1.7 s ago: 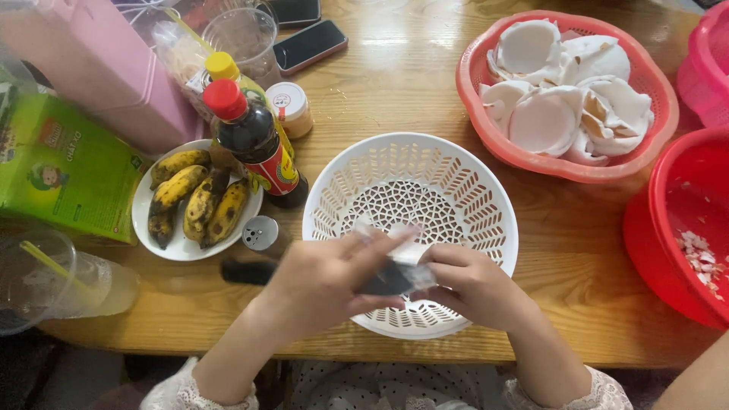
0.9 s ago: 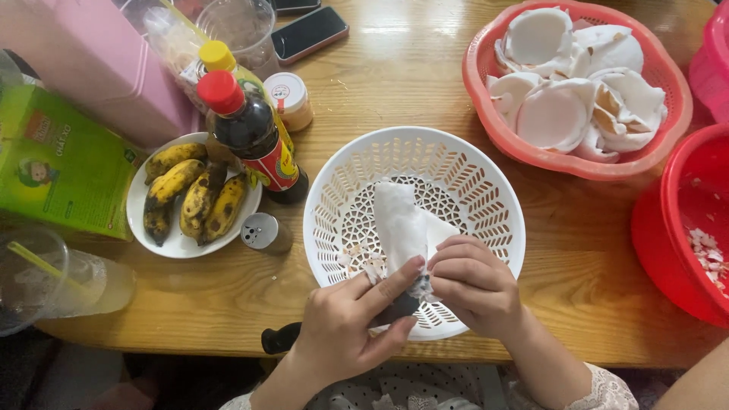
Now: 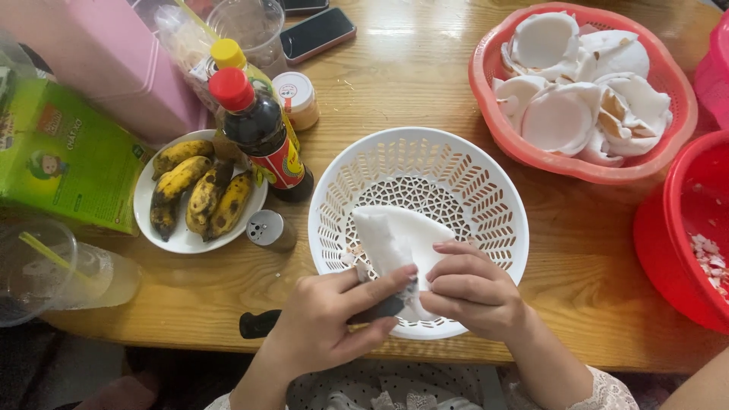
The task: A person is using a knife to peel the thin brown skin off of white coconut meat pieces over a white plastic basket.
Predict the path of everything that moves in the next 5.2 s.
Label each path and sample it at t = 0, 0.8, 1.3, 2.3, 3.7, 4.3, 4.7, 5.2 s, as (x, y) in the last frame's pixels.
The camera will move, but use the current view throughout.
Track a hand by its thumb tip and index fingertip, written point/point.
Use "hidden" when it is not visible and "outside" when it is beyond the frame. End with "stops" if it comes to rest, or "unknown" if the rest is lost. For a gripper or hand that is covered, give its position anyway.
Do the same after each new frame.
black-handled kitchen knife: (336, 314) (327, 318) (328, 325) (297, 284) (313, 293) (330, 295) (323, 294) (359, 316)
large white coconut meat piece: (404, 247) (401, 244) (403, 238) (407, 232) (401, 257) (399, 246) (405, 246) (442, 232)
left hand: (393, 320)/(409, 272) (388, 330)/(408, 288) (391, 345)/(398, 269) (347, 289)/(354, 230) (335, 224)/(334, 192) (336, 223)/(331, 200) (331, 225)/(325, 202) (425, 310)/(423, 255)
right hand: (425, 298)/(427, 301) (421, 296)/(426, 302) (418, 289)/(419, 289) (429, 273)/(425, 272) (494, 262)/(442, 201) (453, 258)/(456, 194) (452, 273)/(457, 196) (458, 274)/(497, 200)

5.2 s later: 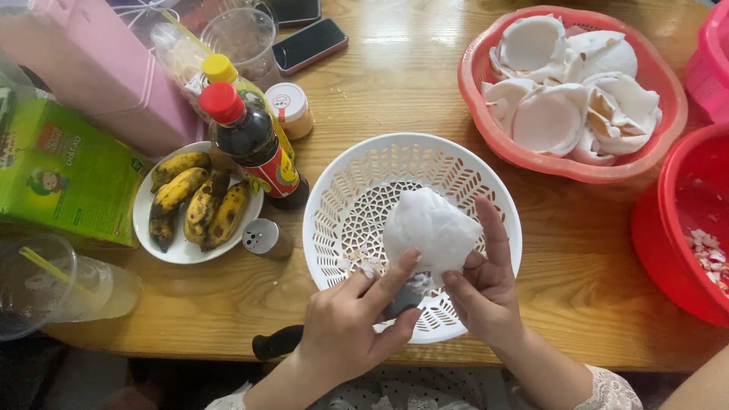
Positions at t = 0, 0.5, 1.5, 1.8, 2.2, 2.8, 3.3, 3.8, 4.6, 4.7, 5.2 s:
black-handled kitchen knife: (351, 319) (354, 309) (345, 298) (324, 315) (303, 306) (348, 295) (385, 286) (329, 276) (355, 277) (355, 278) (363, 263)
large white coconut meat piece: (431, 233) (432, 232) (413, 249) (421, 240) (592, 132) outside outside outside stops
left hand: (417, 311)/(412, 257) (425, 290)/(422, 254) (381, 293)/(373, 226) (327, 269)/(347, 223) (273, 299)/(333, 257) unknown
right hand: (448, 275)/(485, 201) (449, 273)/(482, 203) (432, 279)/(451, 210) (445, 255)/(450, 193) (634, 150)/(638, 102) outside outside (387, 291)/(355, 273) (386, 293)/(384, 288) (387, 287)/(389, 281) (431, 259)/(413, 253)

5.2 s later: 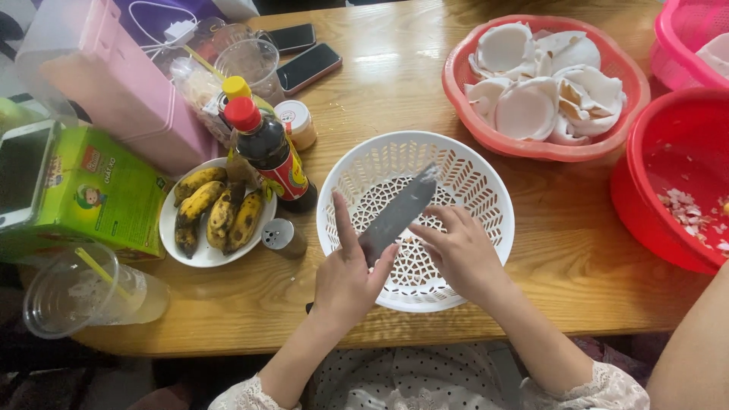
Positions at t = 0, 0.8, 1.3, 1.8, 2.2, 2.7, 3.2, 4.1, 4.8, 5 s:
black-handled kitchen knife: (371, 241) (328, 272) (344, 280) (352, 278) (359, 277) (356, 277) (367, 285) (343, 299) stops
left hand: (398, 250)/(334, 195) (356, 283)/(311, 218) (328, 258)/(380, 255) (314, 243)/(389, 249) (320, 243)/(396, 252) (317, 237)/(401, 243) (329, 245)/(410, 263) (292, 278)/(376, 256) (293, 283)/(378, 266) (293, 284)/(378, 268)
right hand: (432, 242)/(415, 237) (427, 233)/(405, 209) (423, 240)/(410, 229) (390, 253)/(389, 248) (384, 272)/(381, 261) (418, 258)/(426, 250) (403, 270)/(399, 258) (421, 238)/(402, 236) (411, 266)/(410, 254) (410, 264)/(411, 258)

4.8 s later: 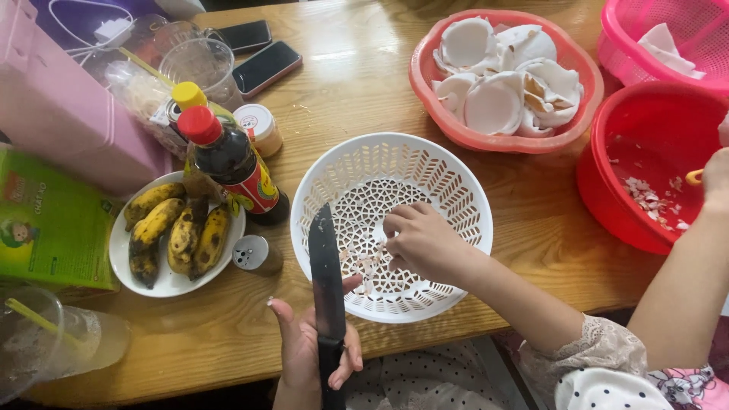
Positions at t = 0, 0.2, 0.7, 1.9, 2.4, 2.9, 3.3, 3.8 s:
black-handled kitchen knife: (329, 317) (329, 314) (328, 314) (322, 208) (319, 212) (323, 226) (325, 204) (358, 228)
small coconut piece with brown skin: (542, 99) (542, 99) (542, 99) (549, 91) (572, 57) (469, 149) (388, 211) (402, 198)
left hand: (271, 305)/(360, 275) (271, 305)/(360, 277) (270, 304)/(361, 279) (290, 190)/(346, 171) (291, 193)/(345, 174) (311, 236)/(362, 214) (370, 236)/(358, 175) (375, 233)/(362, 180)
right hand: (393, 270)/(391, 258) (392, 268)/(392, 262) (388, 270)/(381, 260) (566, 108)/(551, 71) (585, 65)/(584, 69) (519, 118)/(494, 106) (419, 196)/(401, 194) (415, 229)/(407, 207)

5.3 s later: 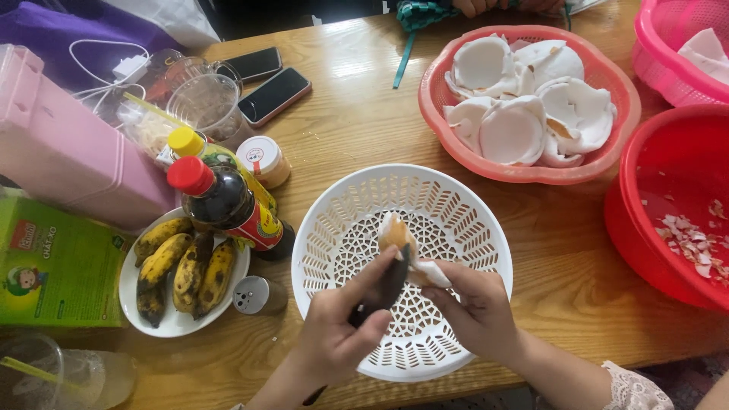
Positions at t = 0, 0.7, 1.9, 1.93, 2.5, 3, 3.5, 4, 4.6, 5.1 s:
black-handled kitchen knife: (364, 310) (362, 328) (356, 330) (356, 330) (354, 310) (341, 299) (370, 325) stops
small coconut piece with brown skin: (408, 251) (402, 255) (407, 251) (405, 252) (403, 265) (407, 259) (405, 256) (405, 263) (405, 258) (404, 256)
left hand: (388, 316)/(391, 255) (407, 337)/(391, 270) (393, 339)/(380, 262) (393, 338)/(381, 263) (380, 310)/(388, 252) (365, 300)/(367, 239) (403, 325)/(406, 264) (392, 321)/(396, 264) (397, 332)/(397, 269) (398, 320)/(399, 271)
right hand: (428, 289)/(422, 266) (438, 300)/(423, 281) (436, 291)/(428, 266) (434, 295)/(424, 273) (427, 294)/(416, 263) (424, 293)/(418, 258) (424, 299)/(419, 260) (424, 307)/(420, 269) stops

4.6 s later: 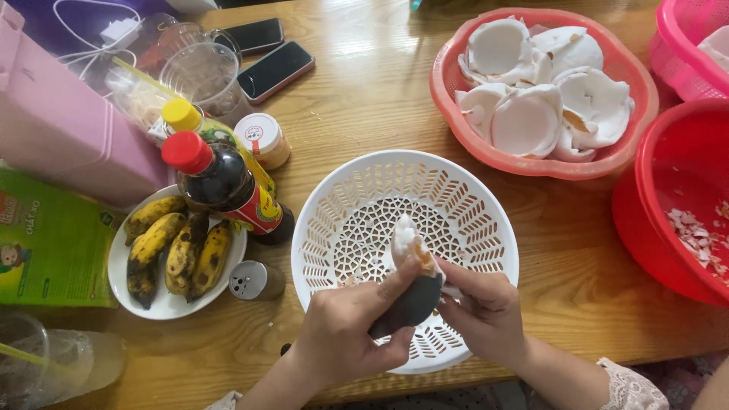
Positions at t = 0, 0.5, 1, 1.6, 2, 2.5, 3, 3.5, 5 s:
black-handled kitchen knife: (376, 322) (374, 318) (363, 316) (342, 303) (362, 328) (346, 314) (359, 315) (375, 323) (356, 329)
small coconut piece with brown skin: (415, 249) (414, 248) (421, 256) (425, 240) (426, 241) (435, 248) (429, 246) (413, 252) (412, 259)
left hand: (405, 327)/(411, 263) (406, 314)/(412, 264) (381, 319)/(387, 242) (375, 288)/(391, 255) (408, 340)/(406, 255) (372, 316)/(381, 231) (390, 310)/(385, 233) (415, 327)/(409, 265) (386, 332)/(389, 254)
right hand: (437, 299)/(435, 262) (434, 296)/(435, 259) (440, 298)/(440, 261) (455, 258)/(451, 227) (464, 259)/(458, 228) (476, 233)/(455, 216) (461, 270)/(438, 240) (438, 291)/(428, 260) (435, 298)/(427, 268)

